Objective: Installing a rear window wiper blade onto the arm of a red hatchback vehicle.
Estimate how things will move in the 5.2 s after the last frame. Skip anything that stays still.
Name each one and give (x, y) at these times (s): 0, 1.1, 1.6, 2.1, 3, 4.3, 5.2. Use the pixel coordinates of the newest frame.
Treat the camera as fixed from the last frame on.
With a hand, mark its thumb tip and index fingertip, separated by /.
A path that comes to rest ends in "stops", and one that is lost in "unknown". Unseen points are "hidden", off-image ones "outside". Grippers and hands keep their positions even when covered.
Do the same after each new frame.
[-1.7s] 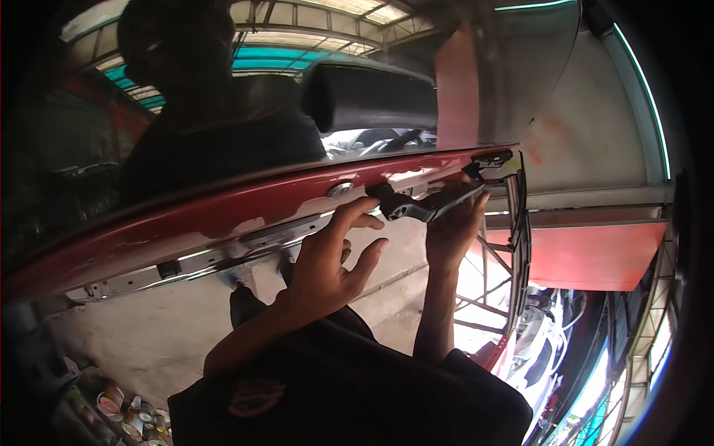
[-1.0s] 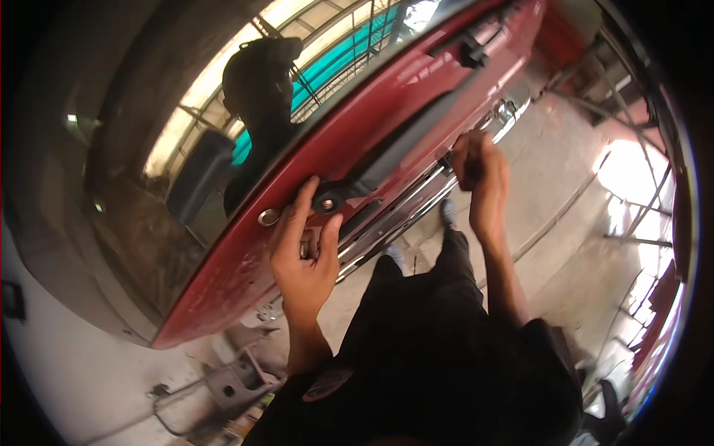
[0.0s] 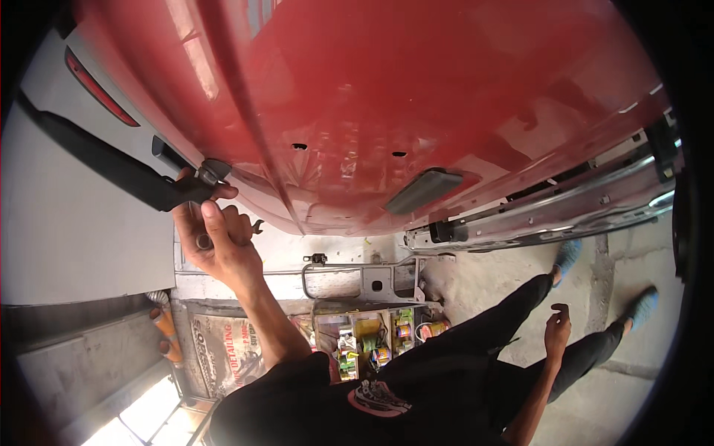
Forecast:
black wiper arm with blade: (78, 142) (297, 7) (165, 11) (97, 92) (78, 323) (98, 344) (123, 357)
small metal wrench: (218, 237) (246, 223) (288, 208) (287, 212) (287, 234) (297, 236) (297, 229)
left hand: (202, 204)/(181, 175) (242, 188)/(252, 155) (279, 182)/(278, 159) (278, 186)/(271, 180) (278, 204)/(266, 183) (296, 219)/(289, 194) (292, 207)/(286, 178)
right hand: (556, 317)/(555, 308) (616, 323)/(615, 309) unknown

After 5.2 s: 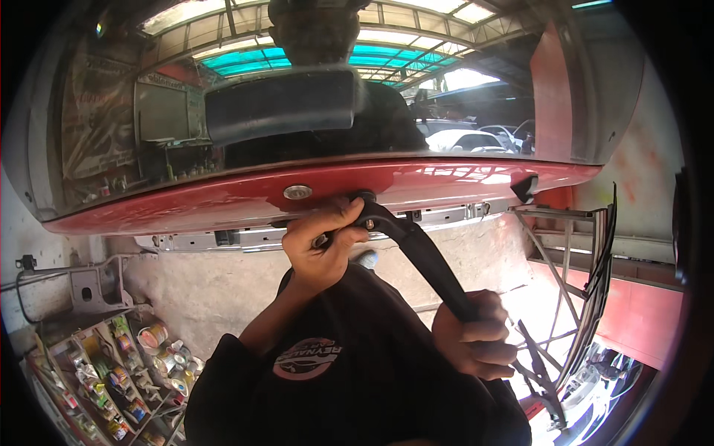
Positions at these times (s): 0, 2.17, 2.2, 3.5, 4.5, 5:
black wiper arm with blade: (463, 309) (389, 331) (387, 332) (346, 316) (228, 180) (464, 112)
small metal wrench: (320, 240) (340, 216) (341, 220) hidden hidden hidden
left hand: (357, 227)/(354, 207) (371, 203)/(378, 174) (372, 208)/(376, 177) (389, 214)/(367, 188) (354, 191)/(369, 157) (415, 157)/(405, 137)
right hand: (510, 371)/(475, 357) (378, 359)/(399, 320) (378, 359)/(398, 320) (332, 331)/(330, 321) (375, 178)/(402, 156) (374, 177)/(405, 171)

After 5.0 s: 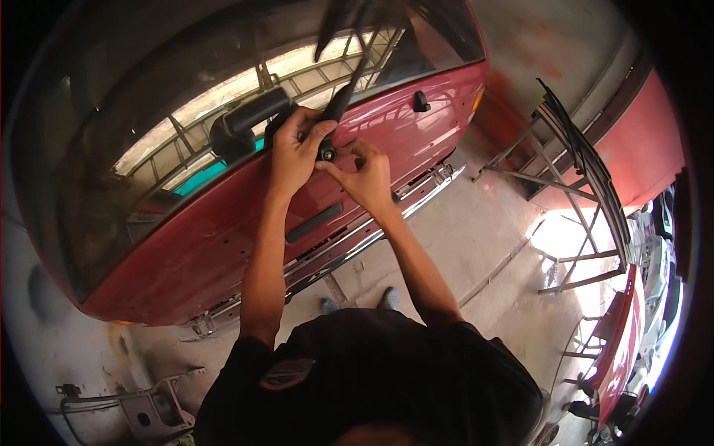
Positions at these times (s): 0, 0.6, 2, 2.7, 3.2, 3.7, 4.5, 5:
black wiper arm with blade: (347, 89) (420, 104) (383, 130) (380, 131) (380, 126) (365, 113) (377, 130) (360, 106)
left hand: (333, 122)/(327, 120) (307, 155)/(302, 147) (310, 177)/(306, 162) (302, 175)/(298, 160) (302, 172)/(296, 155) (301, 171)/(295, 157) stops
right hand: (327, 158)/(346, 147) (385, 109)/(367, 115) (397, 117)/(375, 126) (402, 114)/(389, 125) (396, 120)/(382, 120) (375, 95)/(365, 101) (394, 118)/(382, 123) (375, 87)/(363, 96)

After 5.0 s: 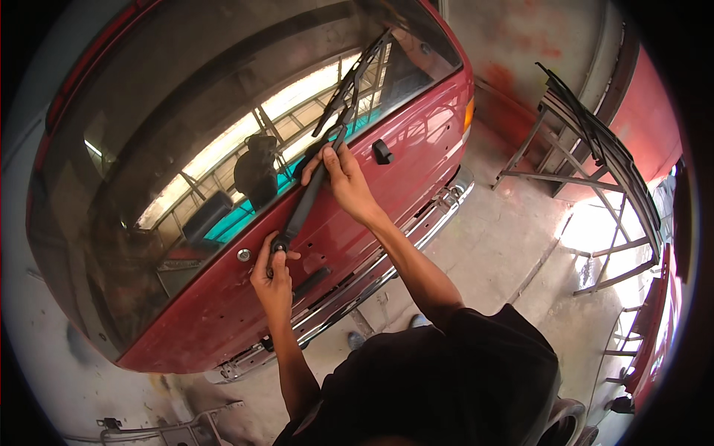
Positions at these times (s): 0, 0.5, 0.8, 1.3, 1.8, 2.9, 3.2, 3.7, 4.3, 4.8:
black wiper arm with blade: (321, 169) (347, 191) (347, 189) (347, 189) (344, 187) (322, 173) (330, 173) (352, 191) (351, 187) (347, 197)
left hand: (280, 250)/(276, 234) (279, 250)/(274, 233) (277, 250)/(273, 233) (277, 249)/(274, 233) (278, 248)/(274, 232) (289, 243)/(282, 226) (291, 241)/(289, 226) (281, 246)/(280, 229) (286, 247)/(276, 233) (297, 245)/(284, 232)
right hand: (329, 147)/(321, 159) (364, 174)/(351, 180) (360, 174)/(350, 181) (360, 175)/(349, 181) (357, 167)/(346, 173) (341, 143)/(332, 147) (346, 147)/(336, 154) (366, 177)/(358, 182) (368, 219)/(361, 224) (340, 205)/(336, 194)

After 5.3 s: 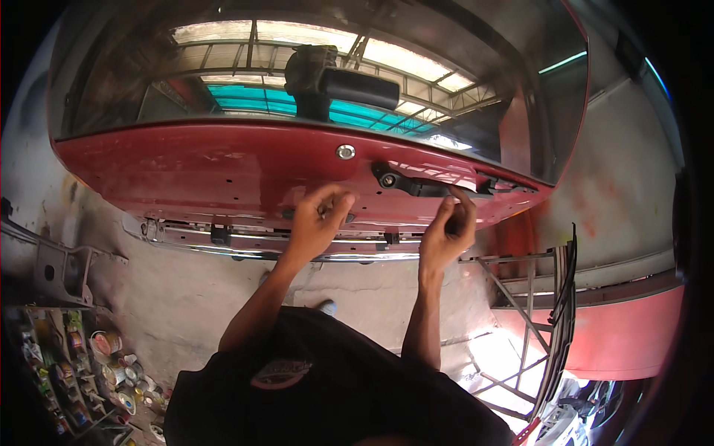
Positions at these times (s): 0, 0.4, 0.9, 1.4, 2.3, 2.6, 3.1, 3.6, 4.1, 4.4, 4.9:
black wiper arm with blade: (455, 191) (458, 189) (458, 189) (458, 189) (458, 189) (458, 189) (458, 189) (458, 189) (459, 189) (456, 189) (480, 209)
small metal wrench: (325, 209) (331, 236) (337, 252) (347, 204) (345, 199) (343, 225) (335, 250) (334, 251) (346, 202) (356, 188) (364, 191)
left hand: (353, 201)/(355, 200) (355, 236)/(355, 243) (359, 251)/(359, 257) (373, 203)/(373, 209) (375, 196)/(371, 204) (367, 223)/(365, 230) (359, 249)/(364, 232) (355, 250)/(361, 243) (371, 196)/(361, 199) (382, 185)/(370, 190) (386, 185)/(375, 193)
right hand: (451, 197)/(455, 186) (456, 150)/(479, 147) (468, 153)/(480, 151) (464, 145)/(445, 149) (460, 142)/(438, 147) (472, 177)/(473, 152) (363, 245)/(373, 212) (367, 255)/(374, 218) (463, 191)/(470, 183) (454, 191)/(472, 196) (469, 209)/(491, 213)

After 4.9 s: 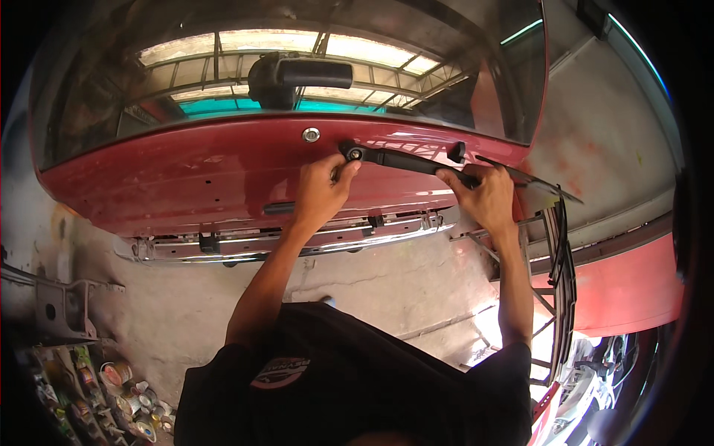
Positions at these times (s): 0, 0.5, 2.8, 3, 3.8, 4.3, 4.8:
black wiper arm with blade: (450, 172) (454, 200) (476, 184) stops
small metal wrench: (336, 175) (330, 178) (299, 188) (304, 186) (323, 181) stops
small metal nut: hidden hidden (336, 171) (337, 169) (350, 156) stops
left hand: (356, 166)/(347, 176) (352, 164)/(353, 178) (336, 180)/(334, 165) (335, 175)/(334, 161) (345, 162)/(349, 153) stops
right hand: (440, 175)/(465, 177) (433, 188)/(464, 214) (425, 173)/(438, 165) stops

